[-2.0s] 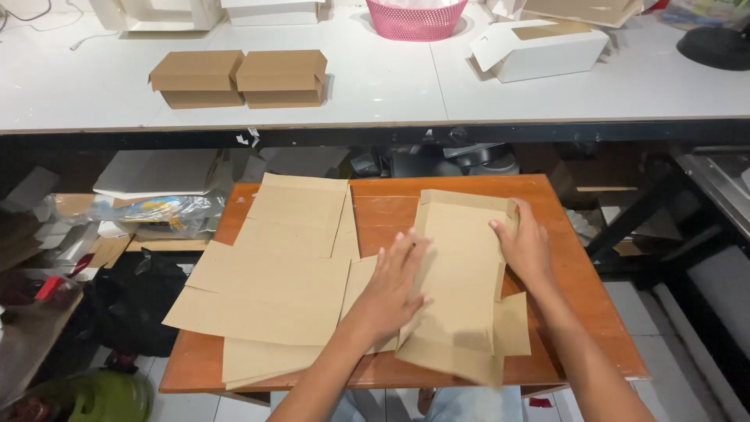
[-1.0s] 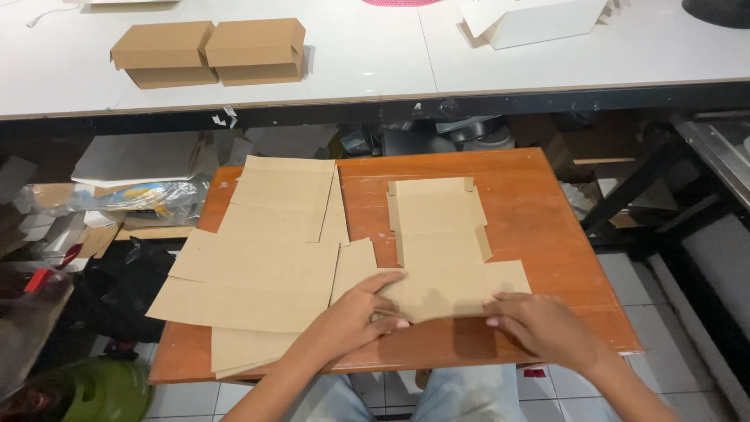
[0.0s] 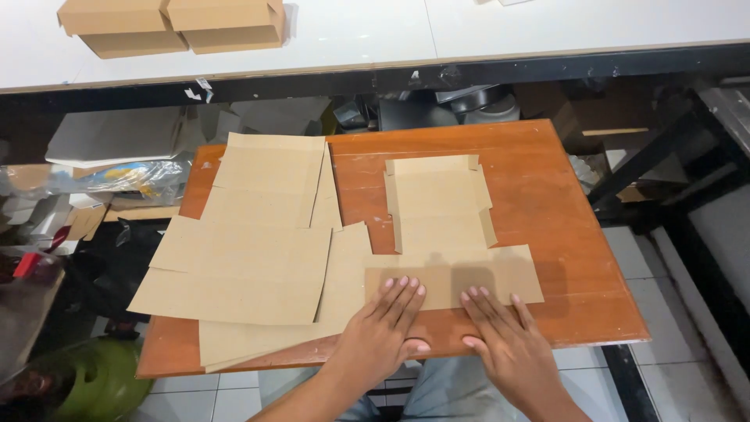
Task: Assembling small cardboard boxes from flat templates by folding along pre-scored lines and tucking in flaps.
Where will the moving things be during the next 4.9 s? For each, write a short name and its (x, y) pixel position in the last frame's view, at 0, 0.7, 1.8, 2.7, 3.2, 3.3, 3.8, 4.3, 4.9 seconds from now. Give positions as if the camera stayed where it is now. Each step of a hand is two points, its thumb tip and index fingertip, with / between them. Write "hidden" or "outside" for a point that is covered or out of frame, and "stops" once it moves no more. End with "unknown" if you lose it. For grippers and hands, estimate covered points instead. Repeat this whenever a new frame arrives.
brown cardboard box template: (445, 243) (444, 241) (449, 265) (451, 269) (453, 268) (455, 268) (435, 253) (429, 245) (435, 246)
left hand: (430, 347)/(422, 290) (450, 339)/(443, 292) (348, 338)/(376, 337) (398, 351)/(391, 320) (379, 278)/(373, 248) (379, 274)/(371, 234) (404, 333)/(390, 260) (412, 323)/(390, 259) (417, 330)/(394, 264)
right hand: (465, 339)/(464, 295) (456, 324)/(452, 287) (541, 339)/(540, 338) (421, 378)/(428, 322) (391, 356)/(413, 314) (394, 349)/(403, 312) (410, 313)/(401, 305) (474, 290)/(480, 265) (511, 271)/(498, 264)

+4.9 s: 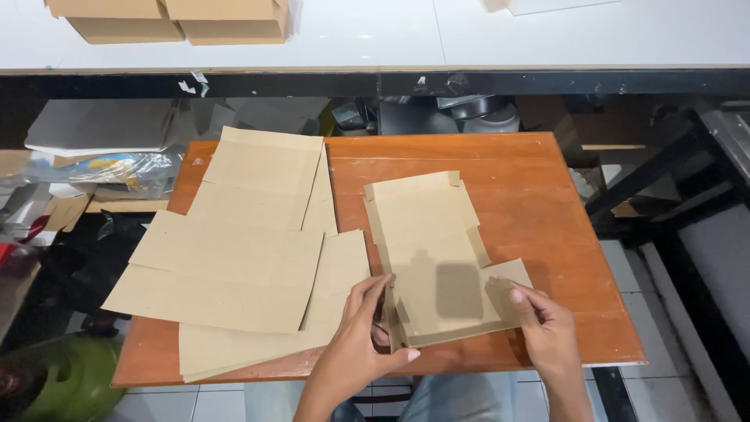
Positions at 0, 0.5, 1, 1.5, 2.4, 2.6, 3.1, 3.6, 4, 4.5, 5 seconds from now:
brown cardboard box template: (436, 263) (434, 262) (435, 263) (436, 262) (453, 263) (460, 299) (454, 291) (452, 291) (450, 295) (444, 292) (444, 300)
left hand: (416, 351)/(394, 279) (426, 348)/(387, 269) (420, 326)/(373, 264) (422, 328)/(388, 262) (426, 329)/(377, 250) (429, 330)/(393, 259) (413, 296)/(391, 252) (403, 290)/(395, 252) (394, 368)/(386, 249) (397, 320)/(390, 260) (385, 309)/(389, 261)
right hand: (513, 292)/(499, 283) (511, 290)/(512, 272) (514, 288)/(500, 258) (508, 292)/(481, 264) (512, 291)/(499, 257) (510, 288)/(488, 261) (508, 272)/(482, 249) (499, 277)/(491, 255) (525, 280)/(493, 257) (537, 306)/(479, 254) (492, 349)/(490, 254)

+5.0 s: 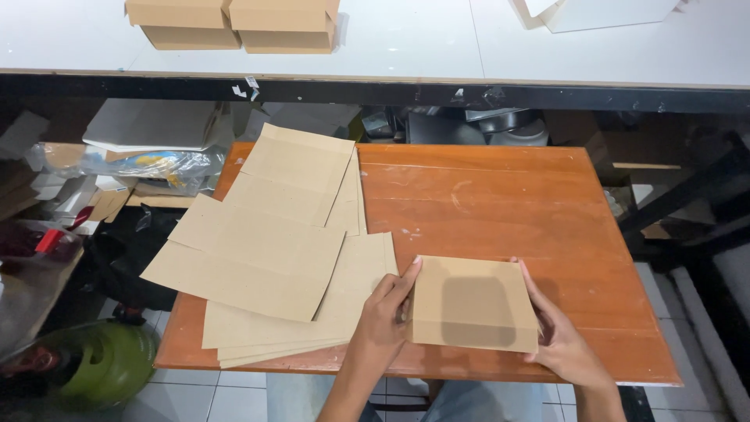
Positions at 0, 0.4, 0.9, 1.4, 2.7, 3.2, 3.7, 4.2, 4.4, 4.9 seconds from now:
brown cardboard box template: (472, 302) (482, 306) (475, 305) (479, 302) (478, 301) (478, 306) (483, 309) (478, 300) (479, 298) (478, 286)
left hand: (412, 308)/(419, 262) (404, 319)/(425, 263) (413, 310)/(423, 261) (442, 352)/(423, 261) (415, 325)/(425, 264) (411, 324)/(423, 275) (441, 365)/(427, 277) (434, 334)/(424, 275) (432, 330)/(426, 276) (437, 318)/(426, 284)
right hand: (522, 351)/(519, 260) (542, 306)/(541, 282) (521, 351)/(532, 292) (540, 325)/(536, 298) (533, 325)/(542, 303) (530, 324)/(547, 303) (533, 326)/(538, 299) (530, 350)/(536, 300) (536, 342)/(542, 304) (516, 334)/(540, 294)

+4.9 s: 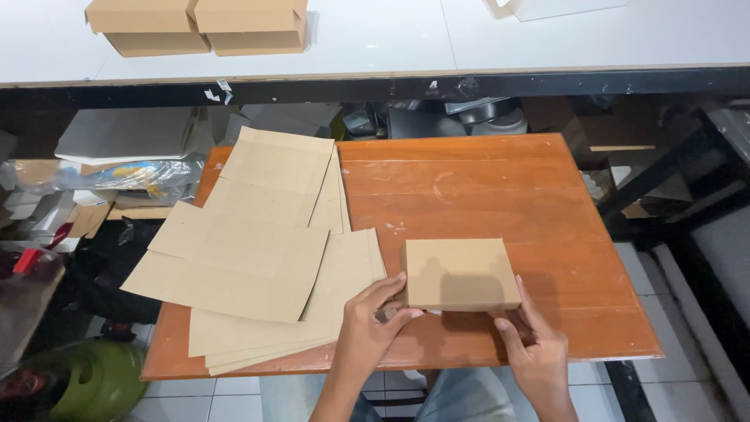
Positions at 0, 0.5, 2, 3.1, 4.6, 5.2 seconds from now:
brown cardboard box template: (459, 275) (453, 267) (449, 257) (398, 133) (367, 13) (408, 97)
left hand: (421, 310)/(408, 277) (416, 307)/(409, 249) (445, 285)/(408, 207) (319, 120)/(323, 92) (322, 41)/(318, 8) (352, 135)/(348, 100)
right hand: (500, 319)/(521, 279) (504, 297)/(501, 278) (485, 246)/(470, 227) (462, 121)/(459, 71) outside (463, 81)/(461, 44)

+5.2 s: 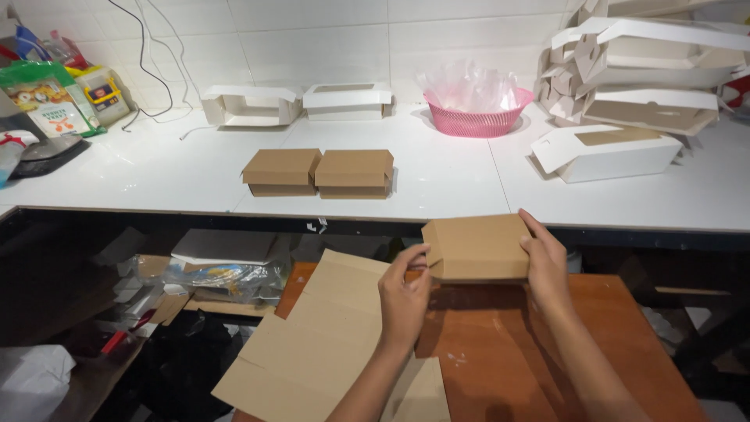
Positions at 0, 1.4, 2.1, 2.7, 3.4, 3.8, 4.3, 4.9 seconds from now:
brown cardboard box template: (478, 249) (501, 365) (501, 358) (499, 350) stops
left hand: (429, 274)/(429, 247) (460, 387)/(454, 363) (443, 371)/(436, 394) (473, 397)/(466, 309) (492, 388)/(448, 303) (491, 385)/(467, 315) (495, 420)/(461, 310) (460, 331)/(462, 323)
right hand: (526, 240)/(522, 209) (549, 369)/(547, 333) (521, 391)/(533, 324) (525, 373)/(538, 318) (539, 370)/(543, 323) (522, 374)/(524, 324) (545, 393)/(554, 326) (534, 348)/(559, 324)

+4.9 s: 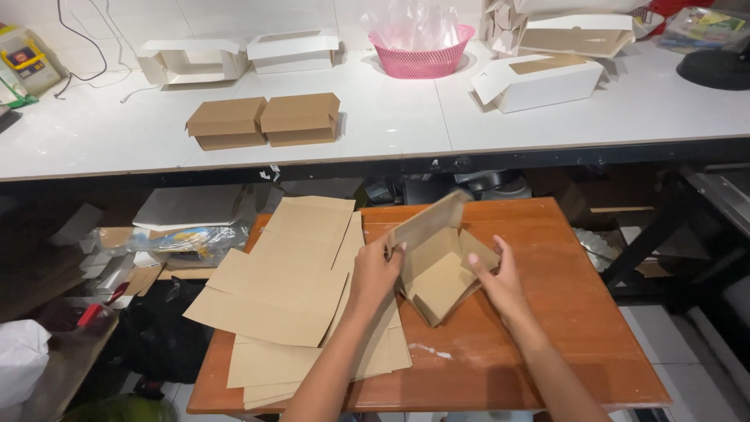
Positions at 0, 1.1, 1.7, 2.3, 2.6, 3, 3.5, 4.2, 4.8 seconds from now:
brown cardboard box template: (439, 260) (468, 288) (477, 314) (464, 310) (466, 306) (527, 297) (569, 335) (454, 302) (455, 322)
left hand: (402, 246)/(405, 241) (406, 354)/(427, 327) (447, 333)/(433, 303) (441, 364)/(425, 318) (452, 401)/(406, 308) (431, 274)/(382, 236) (491, 281)/(481, 273) (433, 265)/(404, 198) (416, 233)/(421, 230)
right hand: (468, 255)/(493, 237) (456, 342)/(449, 345) (528, 390)/(530, 378) (570, 401)/(515, 369) (557, 374)/(552, 360) (592, 351)/(579, 351) (611, 419)/(605, 420) (482, 241)/(501, 181) (451, 239)/(435, 229)

